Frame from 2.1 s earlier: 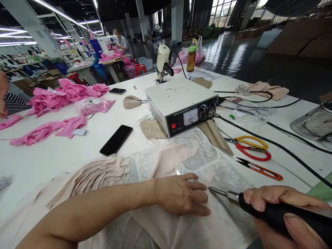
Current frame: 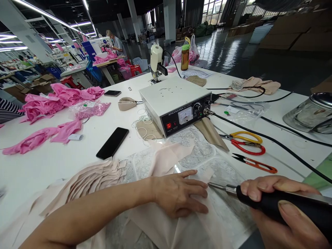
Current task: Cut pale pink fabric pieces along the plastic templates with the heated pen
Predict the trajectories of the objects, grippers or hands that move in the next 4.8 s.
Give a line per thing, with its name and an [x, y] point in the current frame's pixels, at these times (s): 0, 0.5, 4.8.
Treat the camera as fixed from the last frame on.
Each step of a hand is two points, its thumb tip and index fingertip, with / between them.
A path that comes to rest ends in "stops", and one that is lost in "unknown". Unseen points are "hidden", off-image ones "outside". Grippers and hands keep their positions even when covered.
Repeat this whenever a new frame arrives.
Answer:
pale pink fabric piece: [198, 223] [198, 219] outside
left hand: [191, 208]/[204, 209] [192, 177]/[207, 178] outside
right hand: [276, 197]/[280, 195] [280, 202]/[284, 197] unknown

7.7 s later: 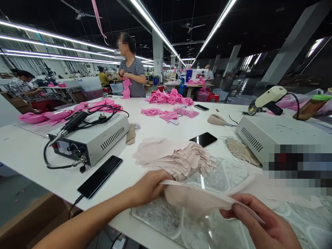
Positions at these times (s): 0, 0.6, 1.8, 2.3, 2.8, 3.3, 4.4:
pale pink fabric piece: [197, 199] [173, 156] [174, 155] [178, 154] [175, 154] [171, 150] hidden
pale pink fabric piece: [267, 188] [267, 188] [267, 188] [267, 188] [267, 188] [267, 188] [262, 193]
stack of pale pink fabric pieces: [176, 159] [176, 159] [176, 159] [176, 159] [175, 160] [174, 157] [165, 152]
left hand: [165, 183]/[171, 185] [155, 143]/[155, 147] [173, 158]/[179, 148] [181, 147]/[184, 141] [177, 149]/[177, 148] [174, 140]/[171, 144] [232, 191]/[230, 190]

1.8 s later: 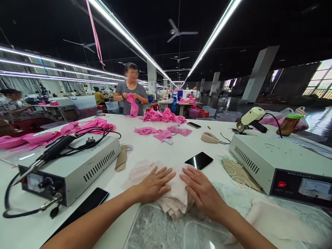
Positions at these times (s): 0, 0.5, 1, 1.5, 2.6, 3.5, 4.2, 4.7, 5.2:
pale pink fabric piece: [171, 185] [176, 184] [172, 182] [167, 179] hidden hidden hidden hidden hidden
pale pink fabric piece: [272, 223] [272, 223] [272, 223] [272, 223] [259, 233] [271, 219] outside outside outside
stack of pale pink fabric pieces: [169, 197] [169, 197] [173, 193] [171, 188] [161, 179] stops
left hand: [171, 189]/[176, 175] [178, 175]/[181, 166] [174, 176]/[174, 174] [171, 166]/[167, 170] [243, 234]/[240, 231] [242, 215]/[242, 224] outside outside outside
right hand: [191, 186]/[182, 175] [231, 191]/[224, 189] [192, 175]/[193, 175] [193, 161]/[194, 164] [304, 236]/[288, 223] outside outside unknown

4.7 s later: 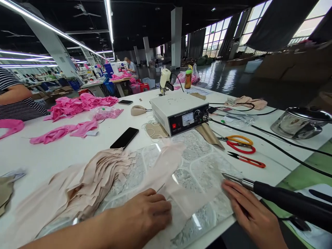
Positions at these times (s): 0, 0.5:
left hand: [168, 226]/[173, 224] [192, 220]/[203, 209]

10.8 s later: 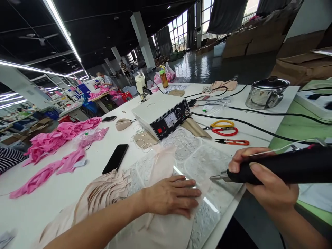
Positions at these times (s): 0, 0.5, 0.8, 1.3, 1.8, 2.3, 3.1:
black heated pen: [272, 170] [260, 167] [252, 166] [253, 168] [249, 186] [245, 188] [237, 195]
pale pink fabric piece: [174, 218] [174, 214] [173, 217] [174, 218] [173, 222] [173, 223] [170, 228]
right hand: [250, 161]/[247, 158] [247, 159]/[244, 154] [248, 160]/[247, 153] [254, 161]/[251, 154] [259, 180]/[252, 169] [254, 183]/[247, 176] [245, 186]/[240, 182]

